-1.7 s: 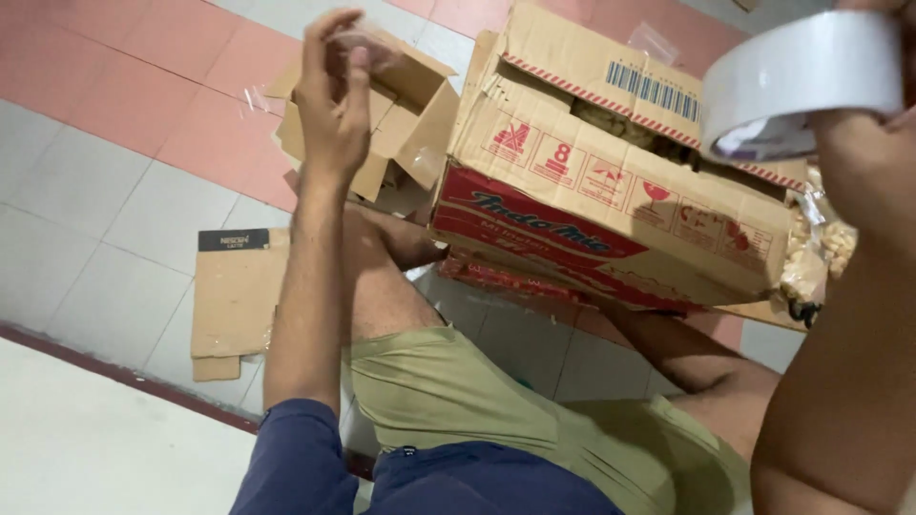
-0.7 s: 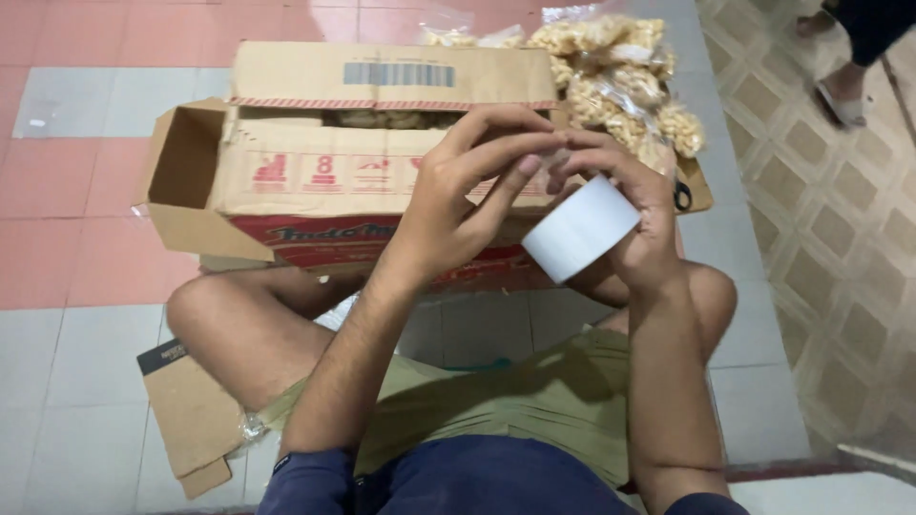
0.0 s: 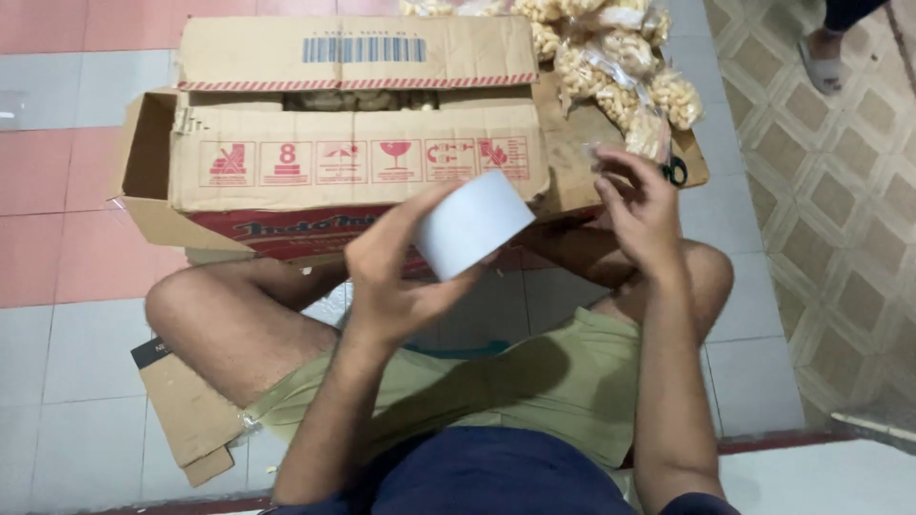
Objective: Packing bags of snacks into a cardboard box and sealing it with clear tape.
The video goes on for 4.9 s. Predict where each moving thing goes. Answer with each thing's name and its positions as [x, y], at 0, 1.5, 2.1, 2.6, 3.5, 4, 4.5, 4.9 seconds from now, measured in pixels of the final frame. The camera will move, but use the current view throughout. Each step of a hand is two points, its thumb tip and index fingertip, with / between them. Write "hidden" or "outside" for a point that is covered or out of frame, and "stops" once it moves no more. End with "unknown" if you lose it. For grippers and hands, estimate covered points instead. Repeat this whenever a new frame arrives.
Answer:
roll of clear tape: [471, 225] [387, 131] [352, 137] [371, 139] [362, 145] [376, 129] [368, 117] [375, 117]
left hand: [479, 256]/[453, 189] [356, 117]/[342, 76] [328, 113]/[289, 71] [355, 109]/[336, 63] [337, 110]/[336, 75] [312, 113]/[299, 57] [350, 151]/[362, 103] [360, 169]/[359, 116]
right hand: [599, 187]/[600, 151] [364, 214]/[358, 81] [370, 183]/[355, 86] [378, 208]/[362, 70] [367, 213]/[353, 95] [379, 176]/[377, 69] [392, 138]/[365, 75] [374, 153]/[369, 74]

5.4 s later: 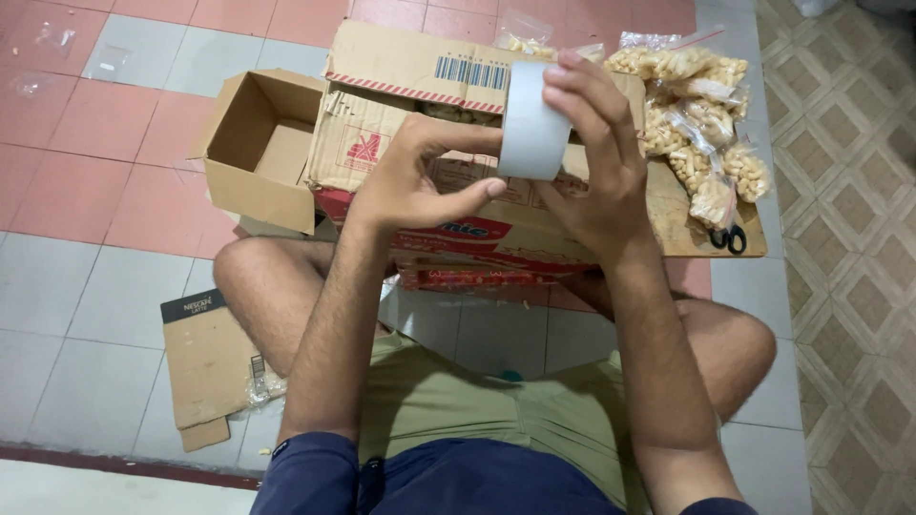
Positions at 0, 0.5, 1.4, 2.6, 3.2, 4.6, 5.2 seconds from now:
roll of clear tape: [534, 122] [513, 127] [487, 135] [493, 132] [500, 132] [506, 132] [501, 124]
left hand: [504, 187]/[518, 143] [514, 184]/[518, 139] [517, 184]/[509, 171] [518, 180]/[515, 159] [519, 190]/[521, 160] [497, 144]/[521, 127] [498, 145]/[522, 113]
right hand: [506, 156]/[552, 94] [495, 170]/[519, 102] [512, 147]/[509, 138] [513, 171]/[528, 156] [515, 141]/[515, 123] [526, 174]/[547, 131] [511, 155]/[508, 157]

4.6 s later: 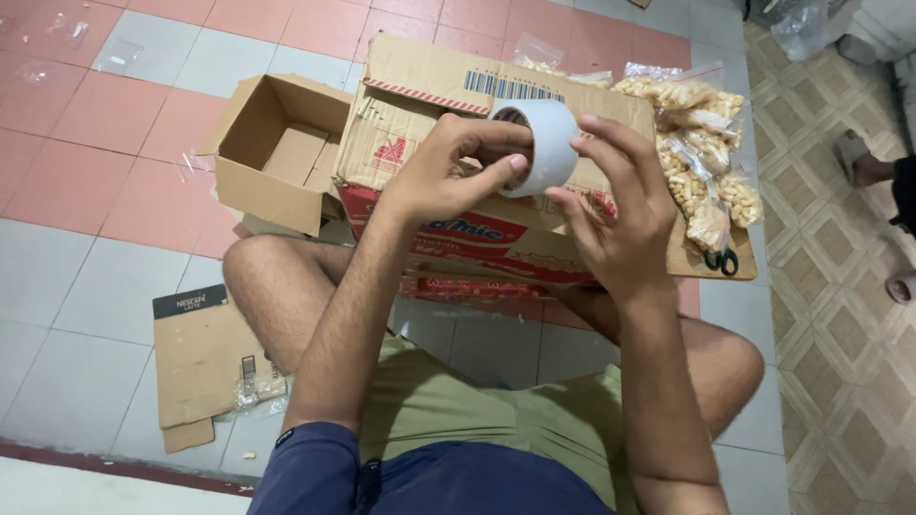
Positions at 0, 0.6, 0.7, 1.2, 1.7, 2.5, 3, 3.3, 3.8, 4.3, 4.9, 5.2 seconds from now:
roll of clear tape: [534, 146] [529, 139] [531, 134] [508, 101] [495, 83] [515, 152] [521, 138] [532, 146] [537, 159] [511, 172] [513, 173] [466, 107]
left hand: [524, 156]/[546, 142] [524, 158]/[548, 130] [519, 145]/[541, 121] [484, 110]/[484, 62] [456, 96]/[476, 59] [533, 110]/[524, 104] [496, 90]/[499, 92] [478, 105]/[485, 100] [500, 121]/[512, 115] [403, 58]/[419, 67] [321, 43]/[344, 49] outside/[238, 5]
right hand: [552, 185]/[574, 146] [537, 167]/[534, 169] [526, 176]/[526, 181] [504, 227]/[503, 228] [536, 244]/[533, 240] [566, 4]/outside [504, 186]/[551, 108] [511, 194]/[529, 102] [516, 190]/[550, 95] [514, 205]/[537, 149] [533, 175]/[515, 115] [487, 131]/[474, 47]

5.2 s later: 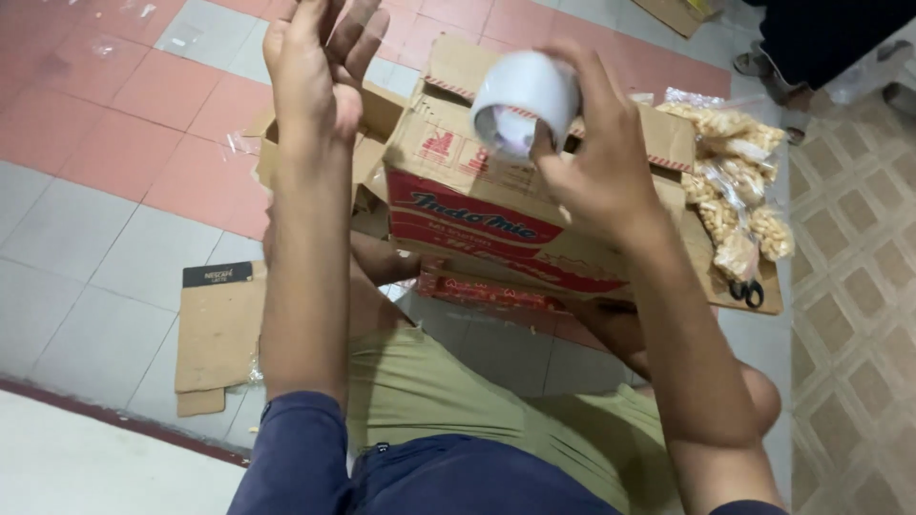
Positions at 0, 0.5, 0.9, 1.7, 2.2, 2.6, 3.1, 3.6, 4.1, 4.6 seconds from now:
roll of clear tape: [524, 106] [454, 68] [461, 75] [461, 80] [459, 85] [468, 73] [485, 63] [491, 67] [535, 99] [690, 154]
left hand: outside [294, 57]/[314, 57] [322, 91]/[336, 88] [390, 161]/[396, 172] [388, 217]/[379, 229] [414, 208]/[423, 31] [414, 186]/[458, 18] [414, 160]/[481, 7] [414, 163]/[483, 22] [410, 157]/[481, 37]
right hand: [539, 131]/[540, 50] [438, 70]/[477, 24] [480, 73]/[471, 18] [487, 81]/[467, 17] [488, 86]/[461, 24] [477, 70]/[468, 33] [497, 53]/[485, 15] [503, 59]/[491, 19] [551, 120]/[545, 36] [712, 174]/[698, 98]

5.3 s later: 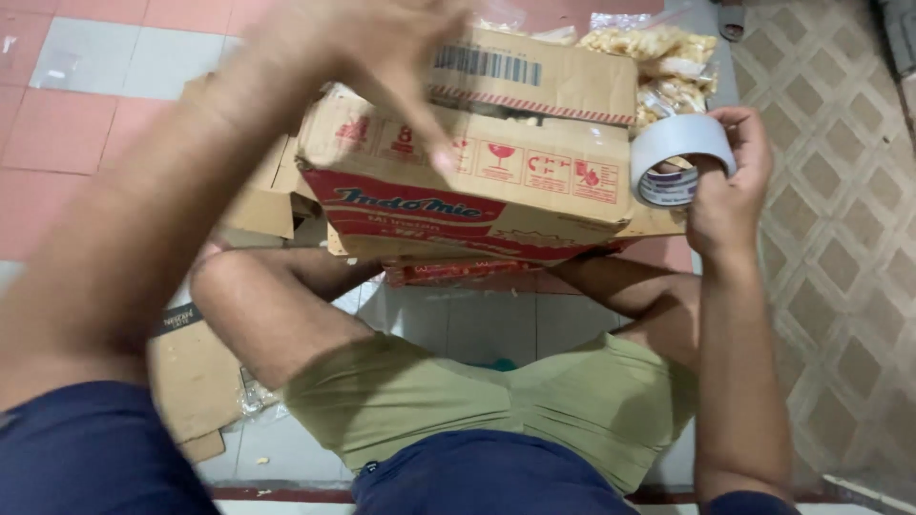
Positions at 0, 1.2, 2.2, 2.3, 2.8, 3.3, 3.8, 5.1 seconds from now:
roll of clear tape: [681, 160] [693, 168] [650, 183] stops
right hand: [705, 152]/[707, 123] [699, 154]/[709, 131] [645, 178]/[642, 155] [646, 176]/[641, 153] [644, 179]/[638, 153] [637, 172]/[641, 152] stops

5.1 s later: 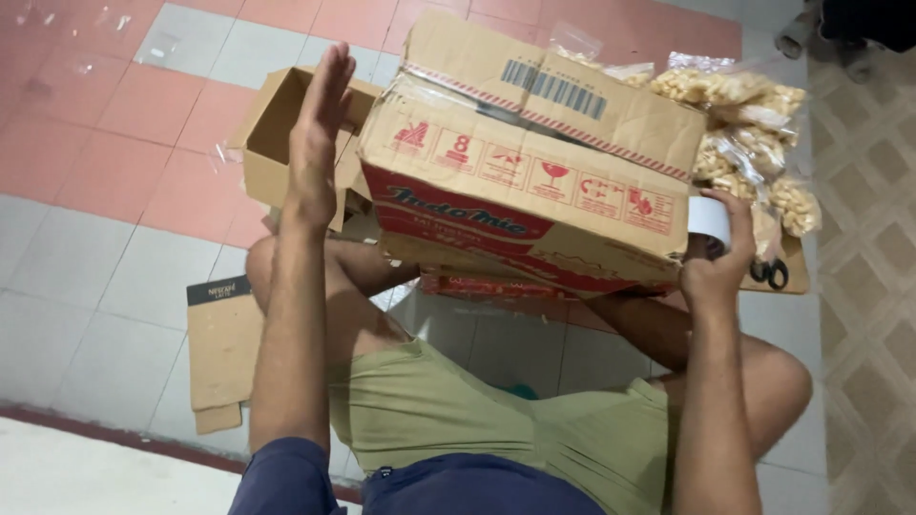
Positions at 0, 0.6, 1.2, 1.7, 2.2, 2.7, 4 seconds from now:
roll of clear tape: [707, 227] [697, 228] [688, 233] [698, 230] stops
black-handled scissors: [769, 270] [769, 270] [769, 270] [768, 267] [768, 264] [800, 260] [697, 267]
left hand: [343, 141]/[343, 53] [449, 218]/[520, 54] [667, 272]/[693, 202] [670, 267]/[666, 214] [675, 265]/[663, 210] [679, 266]/[665, 211] [671, 265]/[661, 213]
right hand: [699, 219]/[701, 193] [706, 223]/[706, 191] [701, 219]/[714, 192] [794, 241]/[806, 237] [759, 272]/[785, 270] [799, 278]/[816, 275] [728, 287]/[667, 262]

